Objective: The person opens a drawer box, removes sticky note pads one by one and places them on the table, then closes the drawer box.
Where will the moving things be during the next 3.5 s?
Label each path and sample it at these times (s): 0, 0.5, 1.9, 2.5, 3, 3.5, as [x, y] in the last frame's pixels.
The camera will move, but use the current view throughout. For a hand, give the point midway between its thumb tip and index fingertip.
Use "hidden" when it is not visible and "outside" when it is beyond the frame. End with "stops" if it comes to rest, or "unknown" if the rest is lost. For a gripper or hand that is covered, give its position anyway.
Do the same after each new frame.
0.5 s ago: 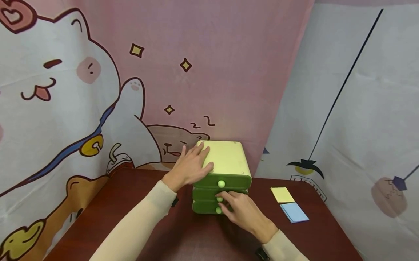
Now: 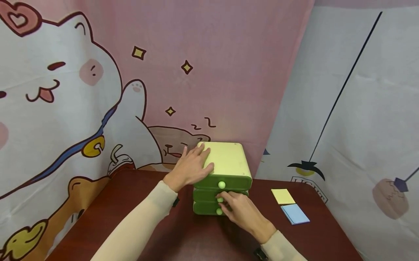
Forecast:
green drawer with round knob: [219, 196] [220, 198] [220, 201] [219, 203] stops
right hand: [223, 204] [223, 205] [223, 212] [223, 215] [224, 217] [224, 219]

